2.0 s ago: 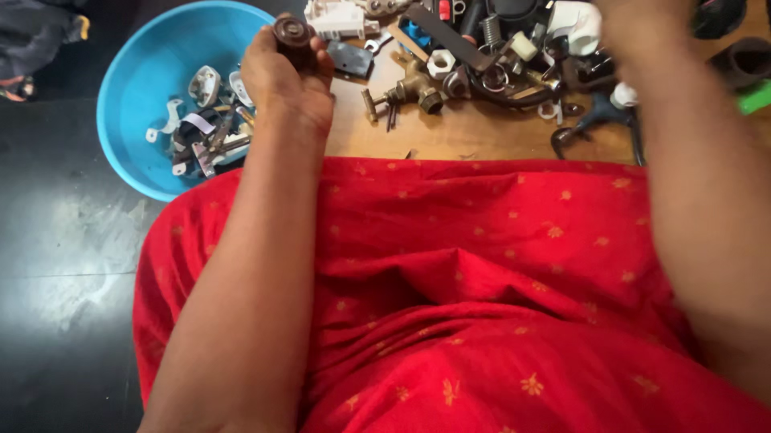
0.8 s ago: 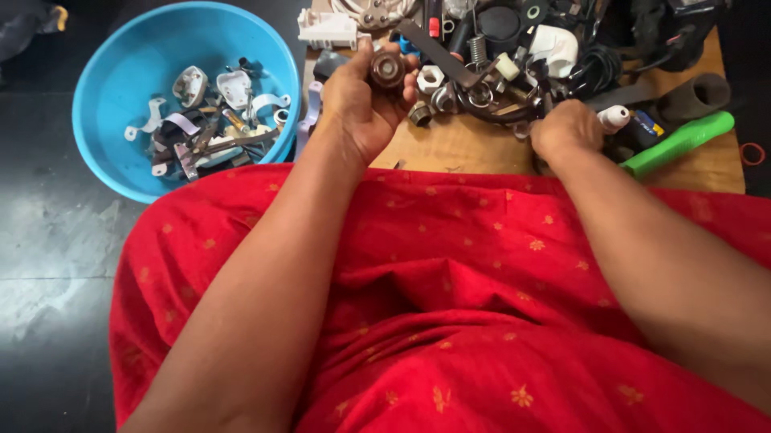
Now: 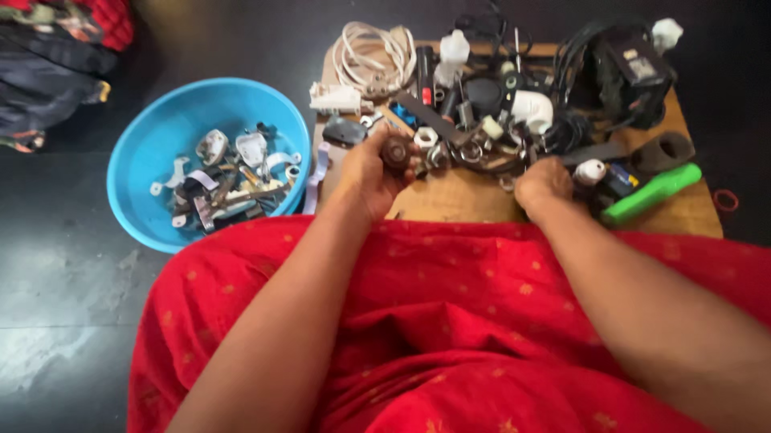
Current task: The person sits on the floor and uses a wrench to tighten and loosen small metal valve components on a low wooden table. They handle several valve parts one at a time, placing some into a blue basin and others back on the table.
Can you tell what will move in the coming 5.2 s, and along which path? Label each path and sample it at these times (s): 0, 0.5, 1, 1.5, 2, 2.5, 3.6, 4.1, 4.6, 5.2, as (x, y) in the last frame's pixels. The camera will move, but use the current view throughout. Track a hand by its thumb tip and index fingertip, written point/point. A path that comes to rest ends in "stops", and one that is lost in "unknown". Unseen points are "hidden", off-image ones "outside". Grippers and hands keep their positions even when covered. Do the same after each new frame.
round brown metal valve part: (395, 153) (401, 171) (417, 197) (346, 152) (335, 101) (347, 109) (353, 133) (349, 115) (358, 110) (359, 130)
long flat-tipped steel rod: (530, 150) (507, 159) (453, 172) (463, 109) (537, 110) (529, 121) (535, 171) (534, 156) (534, 138) (569, 159)
left hand: (384, 125)/(404, 136) (409, 136)/(416, 145) (448, 173)/(451, 182) (362, 108)/(372, 125) (314, 78)/(345, 82) (323, 82)/(350, 93) (345, 103)/(357, 112) (329, 93)/(352, 100) (336, 86)/(368, 89) (349, 104)/(363, 117)
right hand: (523, 174)/(539, 172) (505, 156)/(502, 162) (429, 198)/(432, 214) (423, 118)/(422, 110) (461, 108)/(448, 90) (448, 124)/(437, 108) (445, 151)/(438, 153) (451, 133)/(431, 115) (458, 131)/(443, 110) (450, 154)/(439, 135)

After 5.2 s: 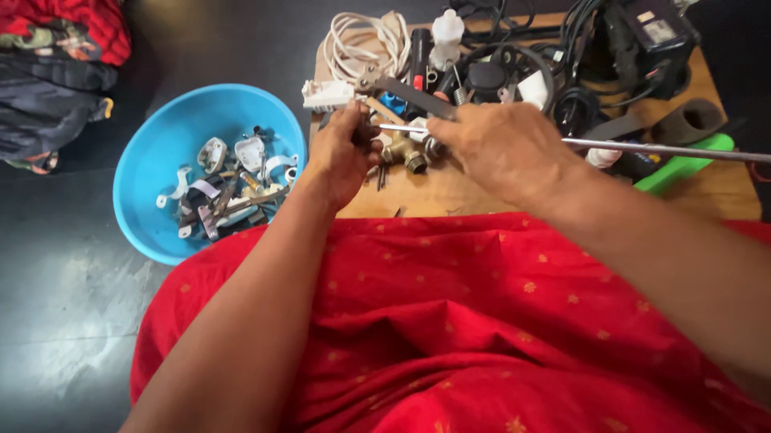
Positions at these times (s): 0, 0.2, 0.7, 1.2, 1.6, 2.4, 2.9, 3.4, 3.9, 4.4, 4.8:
round brown metal valve part: (364, 127) (369, 129) (385, 147) (382, 136) (410, 150) (427, 144) (409, 149) (400, 149) (393, 145) (385, 152) (384, 139)
long flat-tipped steel rod: (578, 143) (589, 134) (597, 145) (580, 171) (550, 159) (533, 159) (524, 138) (560, 124) (573, 153) (607, 142) (607, 140)
left hand: (352, 102)/(367, 113) (360, 101)/(370, 115) (382, 119)/(388, 131) (378, 115)/(385, 123) (416, 121)/(428, 117) (414, 125)/(426, 118) (404, 133)/(417, 135) (401, 106)/(409, 107) (394, 109)/(399, 118) (379, 126)/(389, 131) (366, 110)/(392, 140)
right hand: (454, 147)/(442, 127) (455, 133)/(434, 120) (441, 150)/(444, 147) (432, 132)/(436, 139) (423, 135)/(427, 119) (422, 127)/(445, 137) (436, 78)/(465, 94) (462, 105)/(469, 101) (435, 138)/(444, 136) (457, 124)/(445, 118) (462, 137)/(444, 129)

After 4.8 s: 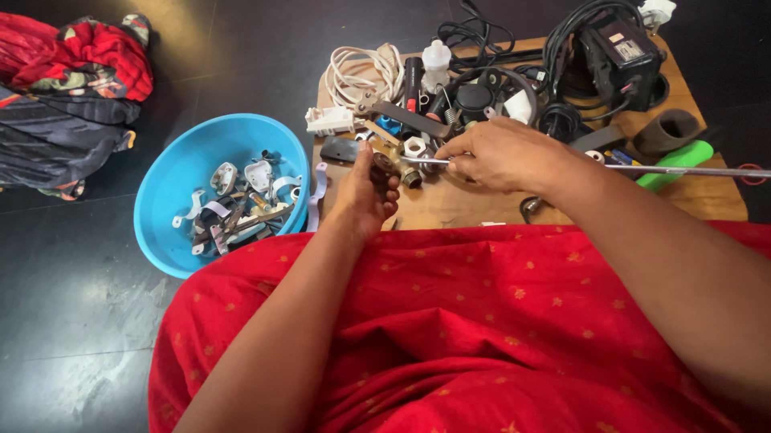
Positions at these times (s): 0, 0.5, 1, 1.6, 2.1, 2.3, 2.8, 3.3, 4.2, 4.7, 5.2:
round brown metal valve part: (382, 168) (388, 170) (344, 145) (360, 153) (363, 155) (370, 160) (377, 167) (365, 167) (377, 174) (383, 172) (383, 157)
long flat-tipped steel rod: (590, 167) (587, 162) (549, 157) (535, 162) (537, 167) (550, 161) (588, 197) (574, 175) (581, 175) (579, 207) (571, 190)
left hand: (364, 143)/(390, 169) (376, 146)/(387, 172) (329, 124)/(350, 144) (346, 126)/(356, 147) (350, 128)/(360, 148) (357, 135)/(365, 150) (371, 136)/(384, 152) (358, 145)/(360, 162) (371, 157)/(383, 166) (370, 144)/(383, 160) (376, 140)/(383, 142)
right hand: (454, 167)/(438, 159) (450, 165)/(430, 158) (433, 156)/(425, 143) (425, 164)/(420, 156) (424, 167)/(418, 156) (440, 165)/(426, 164) (427, 176)/(429, 175) (434, 179)/(419, 169) (438, 184)/(429, 178) (429, 178)/(426, 187) (440, 156)/(435, 154)

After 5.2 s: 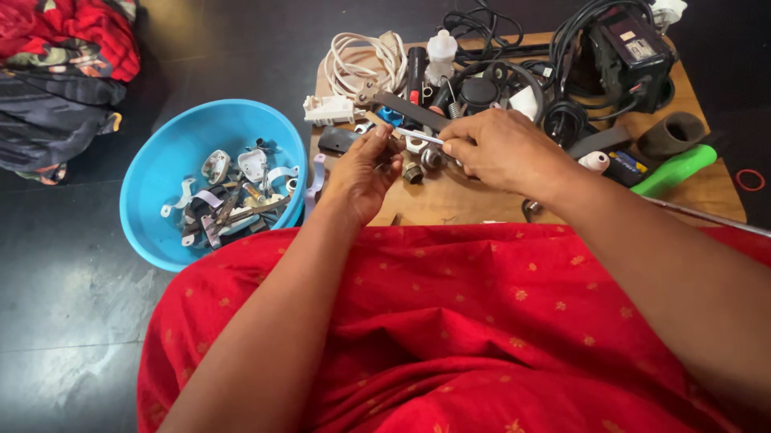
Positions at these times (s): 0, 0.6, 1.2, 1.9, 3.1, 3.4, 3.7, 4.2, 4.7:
round brown metal valve part: (389, 146) (394, 141) (389, 139) (391, 146) (415, 161) (407, 160) (383, 137) (412, 143) (437, 139)
long flat-tipped steel rod: (584, 184) (577, 175) (568, 141) (572, 170) (572, 192) (573, 194) (571, 165) (556, 170) (520, 187)
left hand: (383, 128)/(390, 131) (378, 134)/(388, 127) (373, 128)/(388, 121) (380, 133)/(392, 127) (405, 146)/(415, 150) (397, 147)/(408, 149) (366, 129)/(384, 127) (395, 130)/(405, 124) (414, 143)/(426, 126)
right hand: (450, 145)/(445, 144) (451, 146)/(438, 133) (453, 156)/(435, 136) (457, 159)/(446, 152) (445, 153)/(445, 152) (453, 163)/(447, 154) (460, 139)/(455, 133) (438, 154)/(440, 132) (433, 150)/(439, 129)

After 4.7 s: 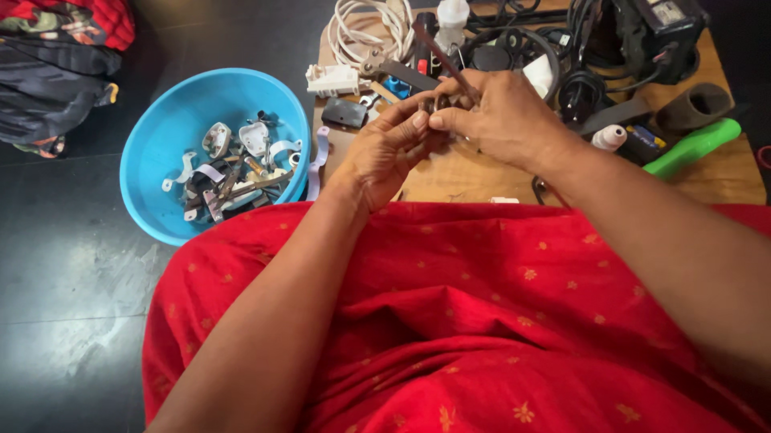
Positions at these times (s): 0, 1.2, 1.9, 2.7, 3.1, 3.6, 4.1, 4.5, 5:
round brown metal valve part: (443, 111) (447, 116) (390, 129) (387, 110) (388, 114) (391, 120) (391, 119) (391, 120) (388, 111)
long flat-tipped steel rod: (530, 162) (549, 150) (539, 111) (585, 138) (587, 123) (590, 126) (594, 125) (596, 125) (584, 122)
left hand: (420, 115)/(432, 97) (424, 118)/(430, 110) (375, 109)/(395, 114) (368, 96)/(381, 104) (376, 103)/(388, 112) (375, 108)/(390, 116) (376, 106)/(392, 116) (376, 107)/(394, 115) (367, 95)/(388, 100)
right hand: (439, 122)/(446, 100) (441, 129)/(452, 107) (468, 44)/(469, 47) (477, 102)/(455, 89) (468, 109)/(448, 99) (477, 115)/(447, 103) (478, 113)/(447, 102) (480, 114)/(447, 104) (467, 115)/(457, 106)

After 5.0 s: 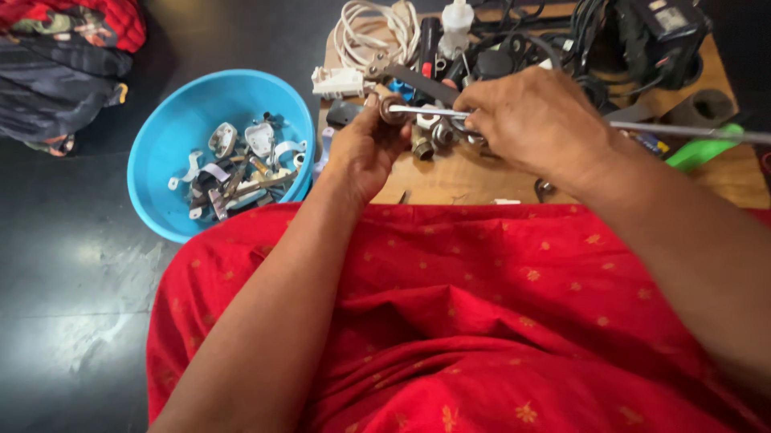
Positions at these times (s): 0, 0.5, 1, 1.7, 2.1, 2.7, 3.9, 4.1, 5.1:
round brown metal valve part: (393, 111) (390, 110) (395, 113) (391, 133) (389, 131) (385, 133) (387, 143) (388, 144) (371, 114)
long flat-tipped steel rod: (590, 124) (576, 119) (581, 114) (582, 114) (581, 116) (585, 144) (609, 159) (608, 160) (596, 123)
left hand: (372, 95)/(393, 100) (369, 93)/(387, 92) (376, 95)/(393, 95) (383, 107)/(398, 116) (379, 107)/(394, 117) (377, 111)/(390, 114) (374, 113)/(386, 133) (377, 112)/(388, 133) (359, 98)/(367, 97)
right hand: (473, 115)/(463, 106) (475, 113)/(460, 104) (480, 118)/(463, 108) (464, 141)/(467, 132) (470, 137)/(469, 130) (462, 137)/(462, 144) (457, 144)/(452, 140) (459, 146)/(455, 144) (475, 93)/(469, 83)

